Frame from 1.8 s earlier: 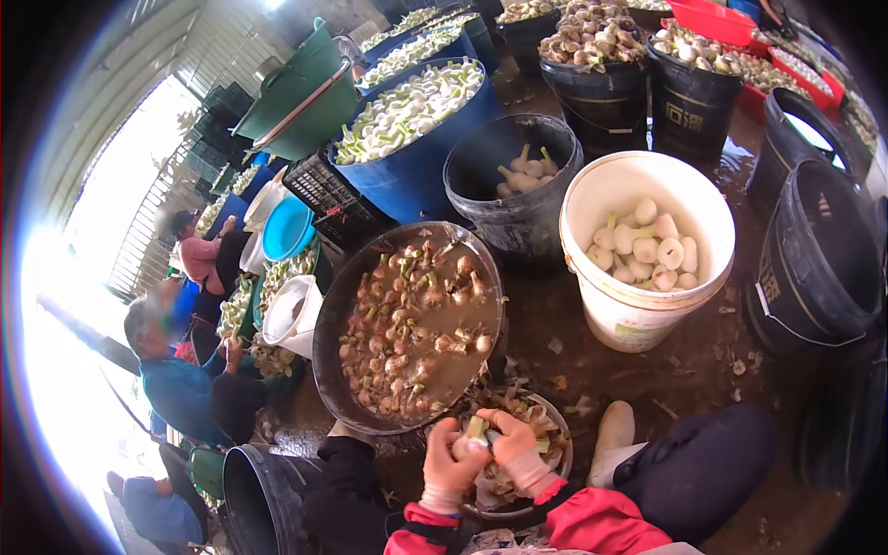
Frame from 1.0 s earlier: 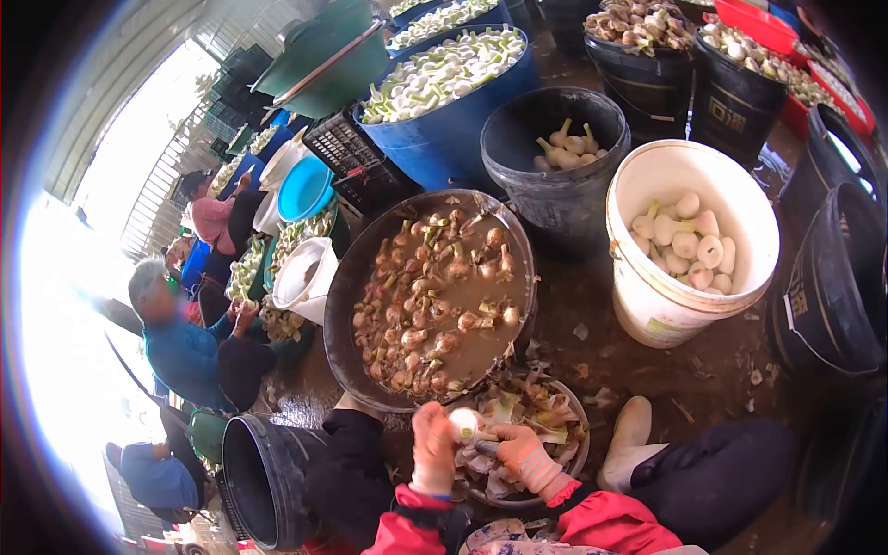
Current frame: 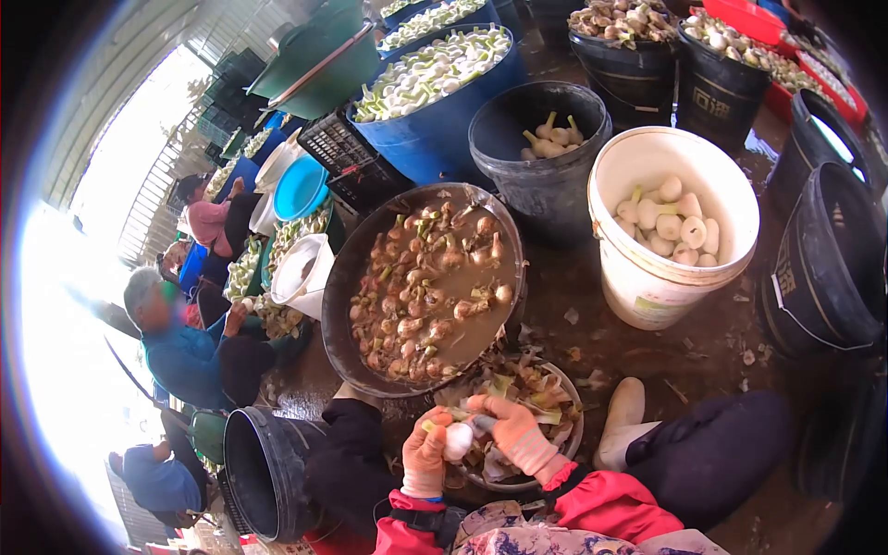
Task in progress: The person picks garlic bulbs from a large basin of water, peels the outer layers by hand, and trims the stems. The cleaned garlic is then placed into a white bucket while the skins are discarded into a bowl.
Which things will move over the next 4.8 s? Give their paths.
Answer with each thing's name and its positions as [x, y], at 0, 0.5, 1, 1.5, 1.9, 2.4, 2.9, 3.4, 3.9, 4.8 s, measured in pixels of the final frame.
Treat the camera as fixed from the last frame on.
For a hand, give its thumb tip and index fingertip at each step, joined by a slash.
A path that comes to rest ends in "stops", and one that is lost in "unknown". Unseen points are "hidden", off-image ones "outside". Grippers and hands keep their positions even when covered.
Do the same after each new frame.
small knife: [483, 422] [497, 421] [488, 405] [508, 381] [508, 402] [486, 419] [473, 436] [485, 430] [514, 408] [506, 403]
garlic bulb: [457, 438] [451, 383] hidden hidden hidden hidden hidden hidden hidden hidden
garlic bulb: hidden hidden [478, 311] [467, 378] [488, 411] [465, 425] [462, 412] [462, 424] [432, 456] [499, 313]
left hand: [439, 430]/[445, 420] [426, 369]/[445, 365] [484, 308]/[475, 299] [482, 380]/[484, 351] [505, 424]/[481, 385] [445, 417]/[443, 399] [404, 362]/[426, 367] [437, 412]/[444, 396] [397, 448]/[413, 442] [465, 287]/[486, 289]
right hand: [477, 417]/[473, 398] [492, 420]/[485, 411] [496, 410]/[477, 392] [512, 381]/[507, 353] [509, 402]/[501, 371] [481, 420]/[470, 405] [470, 428]/[466, 422] [482, 431]/[473, 422] [537, 401]/[532, 392] [499, 402]/[498, 405]

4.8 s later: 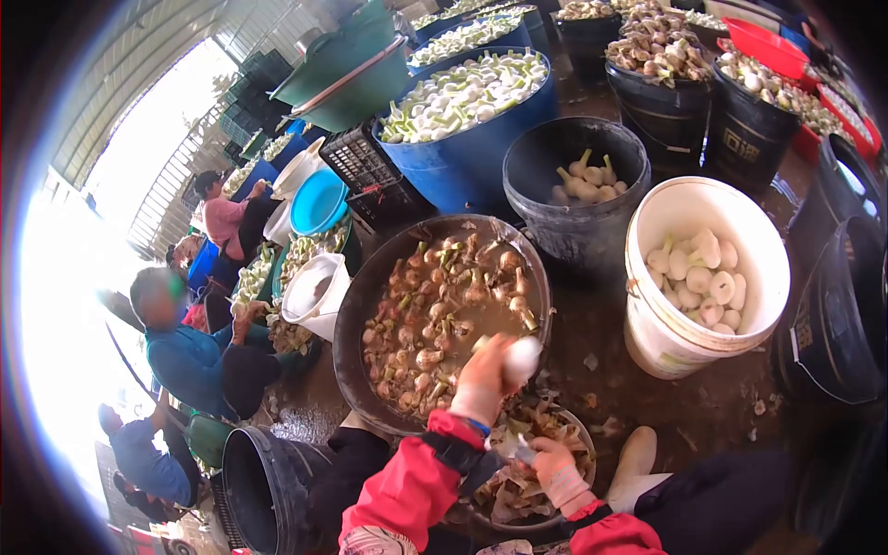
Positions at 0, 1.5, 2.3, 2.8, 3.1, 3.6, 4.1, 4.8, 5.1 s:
small knife: [523, 452] [521, 459] [501, 473] [502, 468] [495, 476] [483, 490] [490, 467] [502, 458] [488, 481]
garlic bulb: [520, 358] [734, 263] stops
garlic bulb: hidden [502, 468] [487, 458] [491, 460] [482, 459] [471, 456] [430, 470] [481, 484] [470, 484]
left hand: [497, 343]/[516, 343] [499, 483]/[494, 457] [458, 437]/[475, 434] [473, 452]/[472, 437] [461, 444]/[458, 431] [472, 454]/[465, 440] [409, 461]/[411, 451] [454, 482]/[458, 471] [446, 479]/[458, 468]
right hand: [516, 452]/[515, 454] [515, 460]/[513, 438] [495, 470]/[492, 461] [495, 465]/[493, 450] [489, 476]/[486, 465] [481, 495]/[472, 488] [495, 482]/[488, 454] [511, 461]/[506, 435] [490, 475]/[484, 456]

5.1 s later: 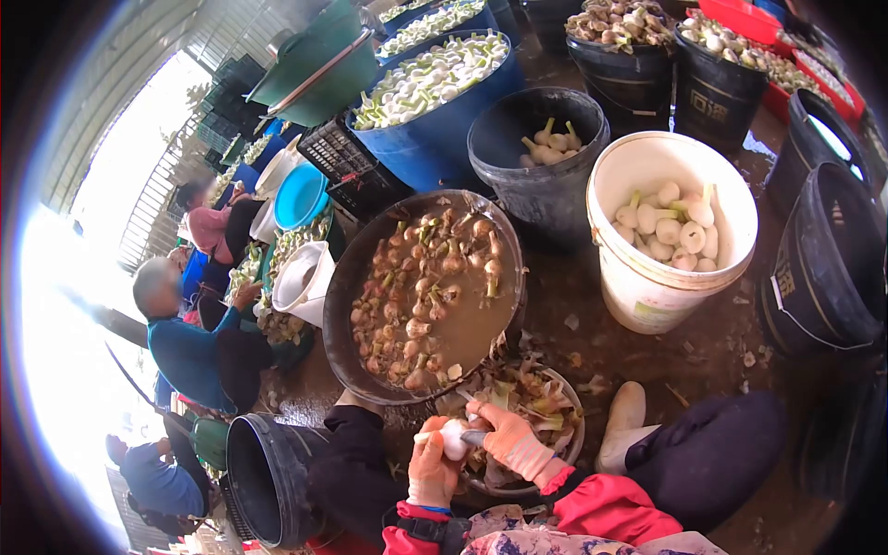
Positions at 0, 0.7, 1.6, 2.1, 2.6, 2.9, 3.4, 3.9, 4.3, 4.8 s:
small knife: [473, 437] [518, 403] [503, 416] [493, 404] [513, 385] [509, 390] [496, 424] [486, 425] [477, 436] [474, 435]
garlic bulb: [454, 438] [457, 454] [449, 410] [670, 197] hidden hidden hidden hidden hidden hidden
garlic bulb: hidden hidden hidden hidden [504, 302] [488, 380] [483, 427] [464, 429] [453, 418] [453, 416]
left hand: [429, 434]/[441, 424] [432, 435]/[460, 432] [423, 392]/[444, 392] [493, 241]/[486, 238] [491, 311]/[492, 303] [504, 404]/[487, 364] [493, 440]/[471, 404] [439, 423]/[461, 417] [408, 385]/[435, 399] [435, 404]/[444, 397]
right hand: [474, 431]/[467, 412] [527, 402]/[517, 389] [495, 417]/[488, 414] [488, 402]/[480, 395] [508, 385]/[517, 359] [501, 386]/[498, 368] [496, 423]/[485, 395] [477, 428]/[469, 417] [480, 436]/[470, 427] [482, 438]/[468, 428]

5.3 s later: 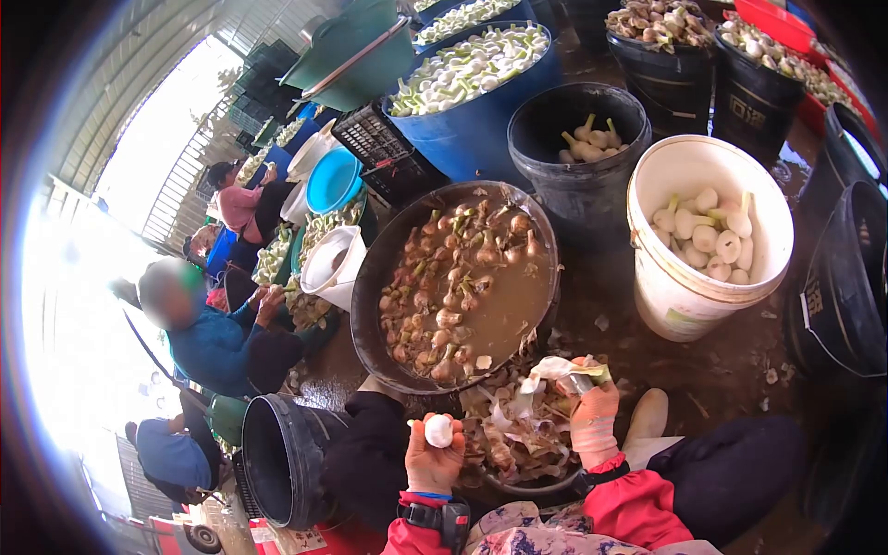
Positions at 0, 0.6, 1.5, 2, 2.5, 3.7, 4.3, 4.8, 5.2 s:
small knife: [580, 382] [515, 429] [526, 391] [517, 417] [512, 420] [547, 396] [514, 423] [522, 417] [504, 434]
garlic bulb: [438, 430] [515, 138] hidden hidden hidden hidden hidden hidden hidden
garlic bulb: hidden hidden [488, 386] [502, 419] [495, 424] [472, 447] [468, 438] [460, 404] [508, 206]
left hand: [414, 422]/[432, 417] [445, 198]/[474, 204] [494, 399]/[494, 371] [515, 440]/[495, 404] [481, 415]/[490, 402] [453, 430]/[469, 427] [436, 421]/[463, 419] [433, 398]/[462, 401] [460, 217]/[488, 222]
right hand: [576, 381]/[573, 366] [516, 430]/[506, 415] [526, 393]/[519, 368] [521, 415]/[507, 388] [505, 416]/[499, 401] [549, 397]/[539, 383] [510, 427]/[499, 416] [518, 412]/[515, 400] [507, 439]/[493, 429]

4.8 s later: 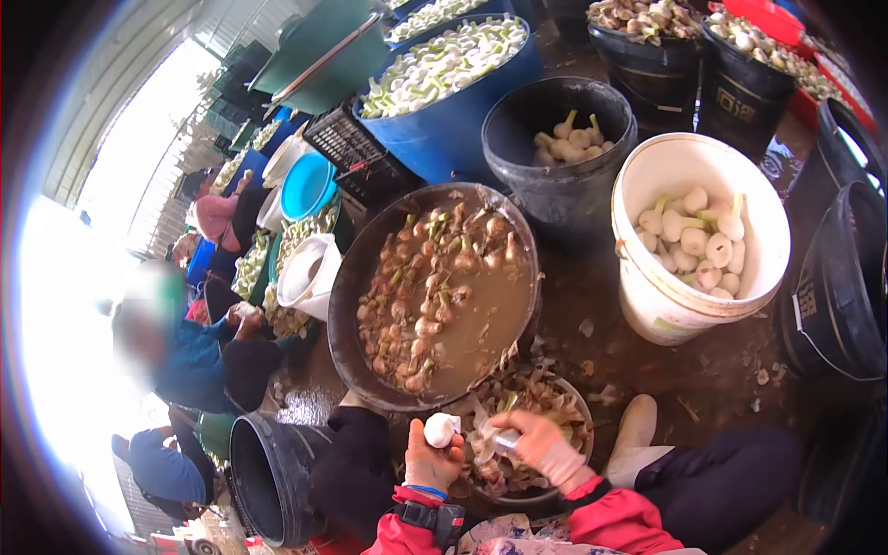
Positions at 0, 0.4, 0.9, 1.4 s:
small knife: [505, 438] [488, 452] [493, 414] [511, 414]
garlic bulb: [440, 429] [483, 214] [560, 132] [560, 132]
left hand: [413, 419]/[443, 420] [430, 232]/[460, 235] [472, 308]/[466, 298] [491, 423]/[476, 381]
right hand: [501, 434]/[497, 421] [492, 457]/[476, 448] [485, 413]/[484, 409] [504, 409]/[499, 397]

